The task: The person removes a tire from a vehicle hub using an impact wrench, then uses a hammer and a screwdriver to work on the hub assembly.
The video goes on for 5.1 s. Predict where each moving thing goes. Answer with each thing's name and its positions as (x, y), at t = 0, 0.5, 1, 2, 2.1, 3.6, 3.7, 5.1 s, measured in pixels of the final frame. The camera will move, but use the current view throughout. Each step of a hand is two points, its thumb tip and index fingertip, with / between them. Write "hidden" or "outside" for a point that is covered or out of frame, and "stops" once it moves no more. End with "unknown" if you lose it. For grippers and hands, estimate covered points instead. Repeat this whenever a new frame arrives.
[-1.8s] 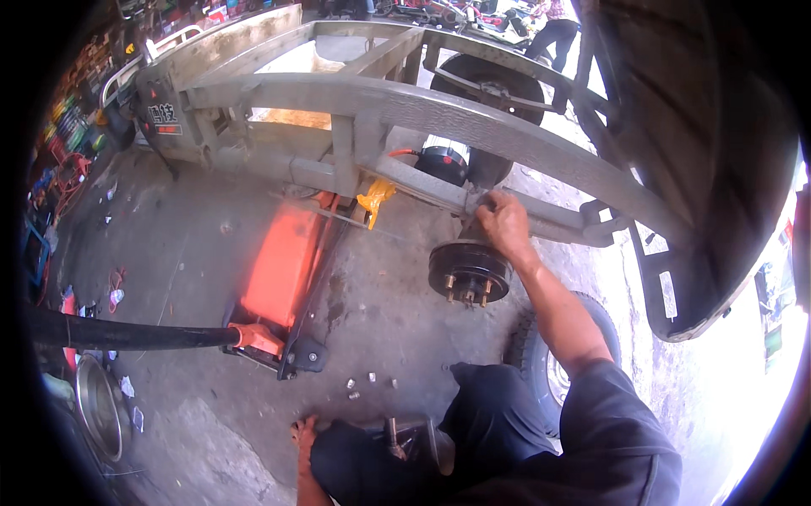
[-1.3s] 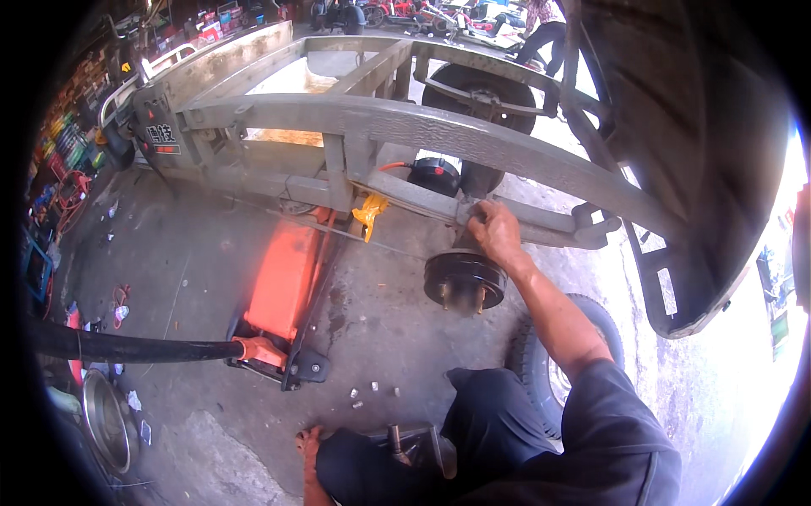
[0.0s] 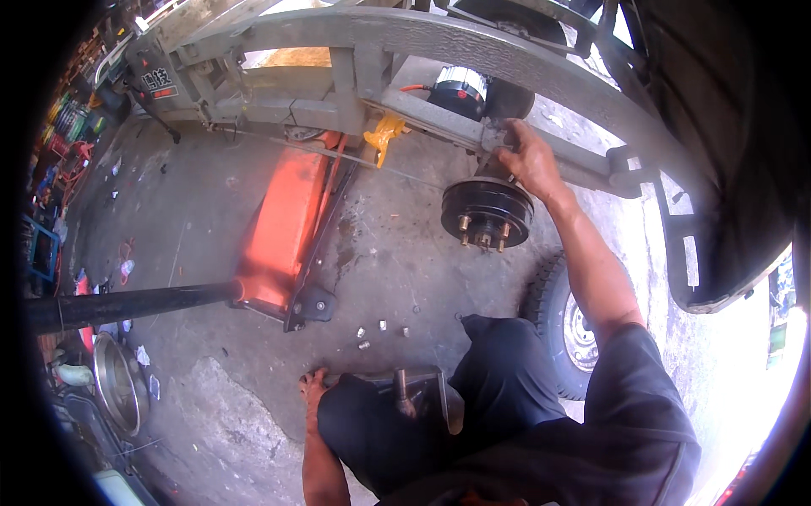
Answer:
right hand: (502, 145)/(508, 127) (520, 142)/(515, 124) (502, 123)/(504, 111) (507, 120)/(511, 100) (504, 136)/(511, 112) (171, 502)/(181, 477) (156, 487)/(165, 463) (124, 163)/(123, 165)

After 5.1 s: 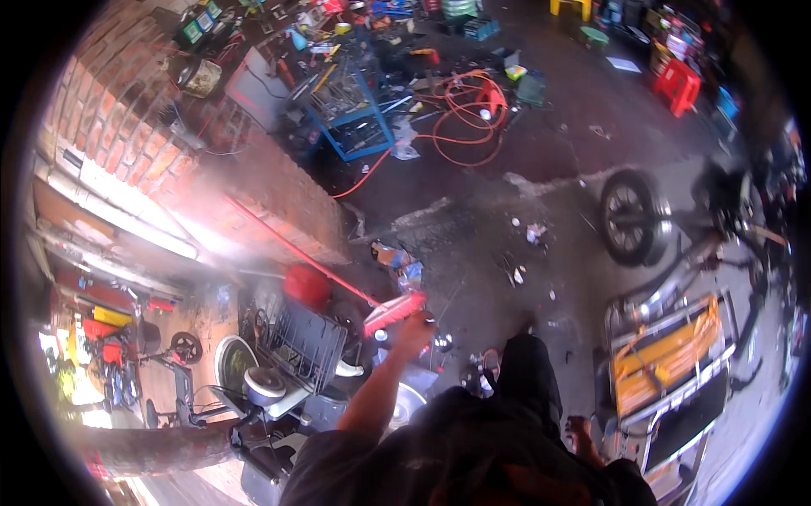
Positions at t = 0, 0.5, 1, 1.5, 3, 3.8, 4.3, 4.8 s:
claw hammer with yellow-painted head: hidden hidden (427, 116) (427, 116) (427, 116) (426, 115) (440, 112) (413, 51)
long screwdriver with dark green handle: hidden hidden (521, 119) (521, 119) (521, 119) (516, 124) (545, 138) (521, 114)
left hand: (432, 321)/(433, 313) (431, 303)/(419, 309) (408, 213)/(406, 214) (419, 172)/(418, 175) (418, 125)/(417, 125) (431, 122)/(432, 117) (437, 116)/(436, 115) (427, 58)/(425, 59)
right hand: (571, 415)/(569, 417) (605, 238)/(604, 241) (570, 211)/(569, 215) (568, 190)/(567, 194) (456, 119)/(460, 124) (515, 134)/(524, 138) (555, 154)/(559, 156) (511, 143)/(507, 151)

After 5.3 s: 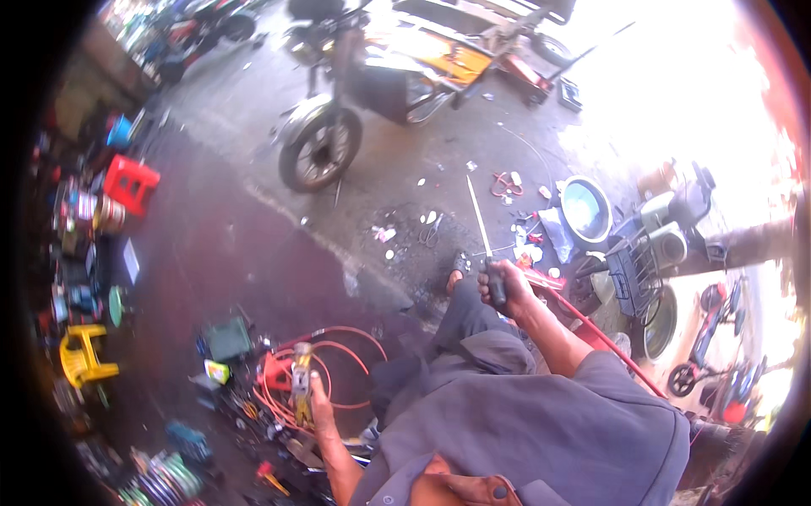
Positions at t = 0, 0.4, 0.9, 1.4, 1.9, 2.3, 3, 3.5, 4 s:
claw hammer with yellow-painted head: (302, 383) (483, 157) (589, 110) (608, 74) (646, 76) (646, 65) (639, 49) (614, 44) (587, 40)
long screwdriver with dark green handle: (487, 247) (563, 208) (593, 125) (604, 103) (641, 88) (632, 69) (617, 44) (590, 34) (558, 35)
left hand: (314, 369)/(309, 367) (485, 166)/(480, 167) (578, 125)/(591, 117) (603, 89)/(611, 84) (640, 85)/(643, 81) (642, 74)/(643, 70) (632, 55)/(629, 50) (608, 47)/(604, 48) (586, 44)/(583, 49)
right hand: (494, 261)/(483, 268) (558, 213)/(551, 220) (588, 131)/(582, 124) (601, 102)/(596, 103) (635, 87)/(636, 85) (637, 78)/(637, 77) (624, 54)/(623, 52) (599, 45)/(597, 42) (567, 44)/(565, 42)

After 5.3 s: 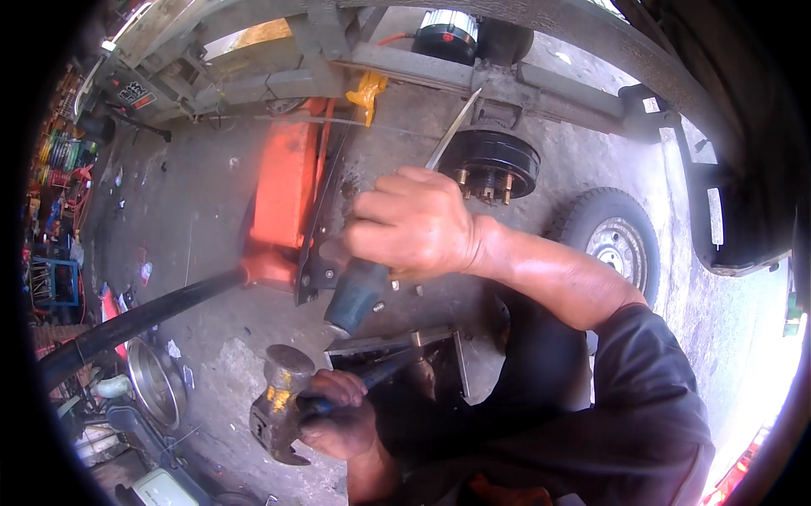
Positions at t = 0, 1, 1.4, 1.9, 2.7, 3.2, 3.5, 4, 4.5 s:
claw hammer with yellow-painted head: (286, 405) (284, 422) (245, 477) (262, 452) (288, 430) (281, 448) (264, 418) (280, 404) (286, 326)
long screwdriver with dark green handle: (418, 180) (424, 170) (415, 168) (423, 169) (471, 181) (472, 181) (475, 177) (424, 134) (422, 126)
left hand: (307, 435)/(319, 379) (307, 467)/(332, 408) outside/(265, 427) (294, 497)/(289, 418) (305, 474)/(334, 416) (313, 482)/(340, 423) (283, 454)/(292, 386) (296, 441)/(298, 369) (300, 358)/(320, 335)
right hand: (362, 252)/(379, 237) (348, 235)/(347, 219) (345, 223)/(339, 208) (348, 231)/(347, 216) (411, 246)/(404, 240) (413, 237)/(413, 232) (404, 226)/(402, 217) (363, 171)/(361, 164) (368, 167)/(368, 156)

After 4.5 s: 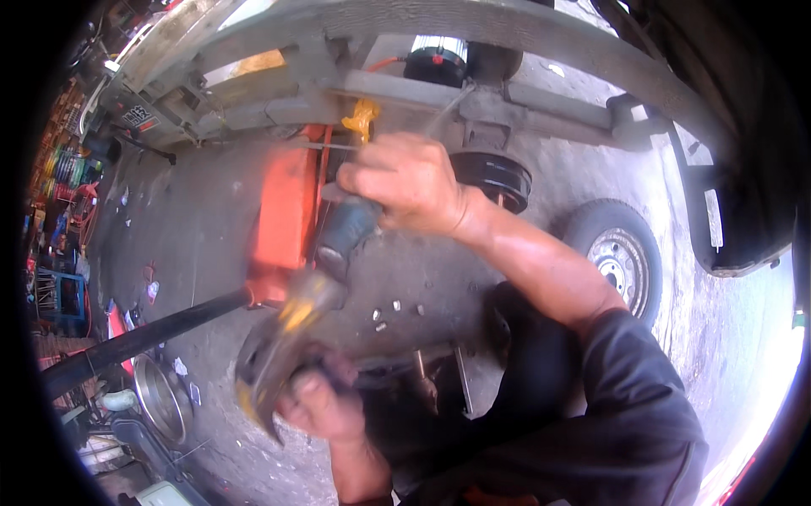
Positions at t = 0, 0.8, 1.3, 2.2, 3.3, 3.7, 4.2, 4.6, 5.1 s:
claw hammer with yellow-painted head: (284, 348) (305, 432) (336, 331) (380, 332) (299, 409) (291, 413) (288, 410) (280, 400) (288, 392)
long screwdriver with dark green handle: (405, 154) (429, 168) (447, 146) (488, 238) (406, 330) (403, 325) (395, 323) (387, 291) (402, 298)
flat grey metal leaf spring piece: (558, 105) (558, 105) (558, 105) (558, 105) (552, 89) (552, 100) (551, 80) (553, 97) (556, 102)
left hand: (296, 378)/(317, 356) (332, 465)/(339, 404) (361, 348)/(366, 347) (433, 350)/(402, 316) (323, 409)/(317, 388) (319, 416)/(314, 393) (308, 414)/(313, 393) (296, 402)/(303, 379) (307, 395)/(312, 370)
right hand: (357, 197)/(355, 187) (374, 222)/(378, 203) (403, 192)/(400, 180) (454, 284)/(454, 274) (509, 84)/(517, 52) (511, 99)/(524, 69) (507, 64)/(525, 43) (520, 88)/(524, 62) (519, 104)/(527, 75)

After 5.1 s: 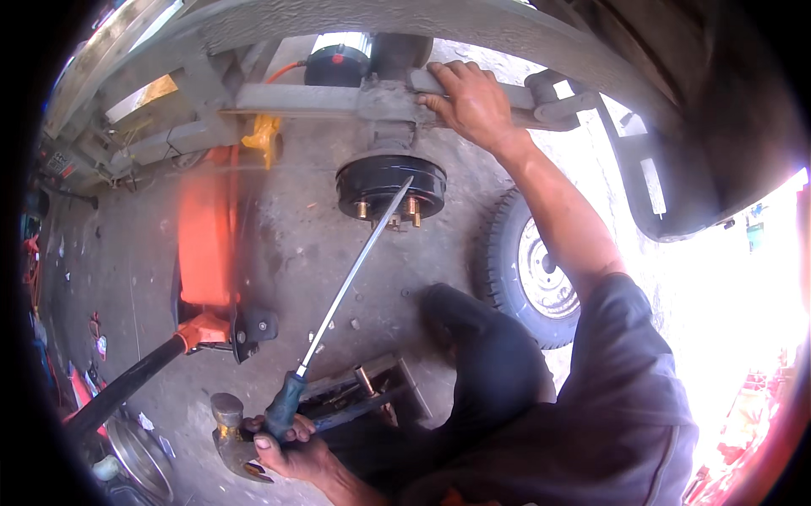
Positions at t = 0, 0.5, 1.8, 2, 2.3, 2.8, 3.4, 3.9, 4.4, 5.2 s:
claw hammer with yellow-painted head: (237, 439) (239, 436) (262, 326) (277, 336) (272, 363) (290, 385) (393, 433) (347, 422) (348, 418) (360, 414)
long screwdriver with dark green handle: (327, 323) (330, 314) (346, 218) (357, 228) (354, 253) (368, 269) (403, 220) (398, 223) (403, 222) (396, 222)
flat grey metal leaf spring piece: (471, 89) (474, 91) (467, 69) (470, 68) (470, 80) (470, 90) stops
left hand: (255, 439)/(255, 412) (256, 435)/(257, 412) (310, 323)/(290, 297) (327, 334)/(298, 310) (321, 362)/(297, 336) (343, 385)/(317, 359) (391, 396)/(360, 375) (381, 392)/(341, 373) (387, 390)/(347, 372) (394, 388)/(360, 373)
right hand: (431, 95)/(439, 62) (448, 100)/(450, 68) (447, 68)/(453, 41) (454, 70)/(458, 43) (458, 86)/(460, 58) (458, 104)/(454, 67) (358, 298)/(379, 275) (353, 296)/(370, 277) (361, 290)/(377, 275) (364, 298)/(377, 278)

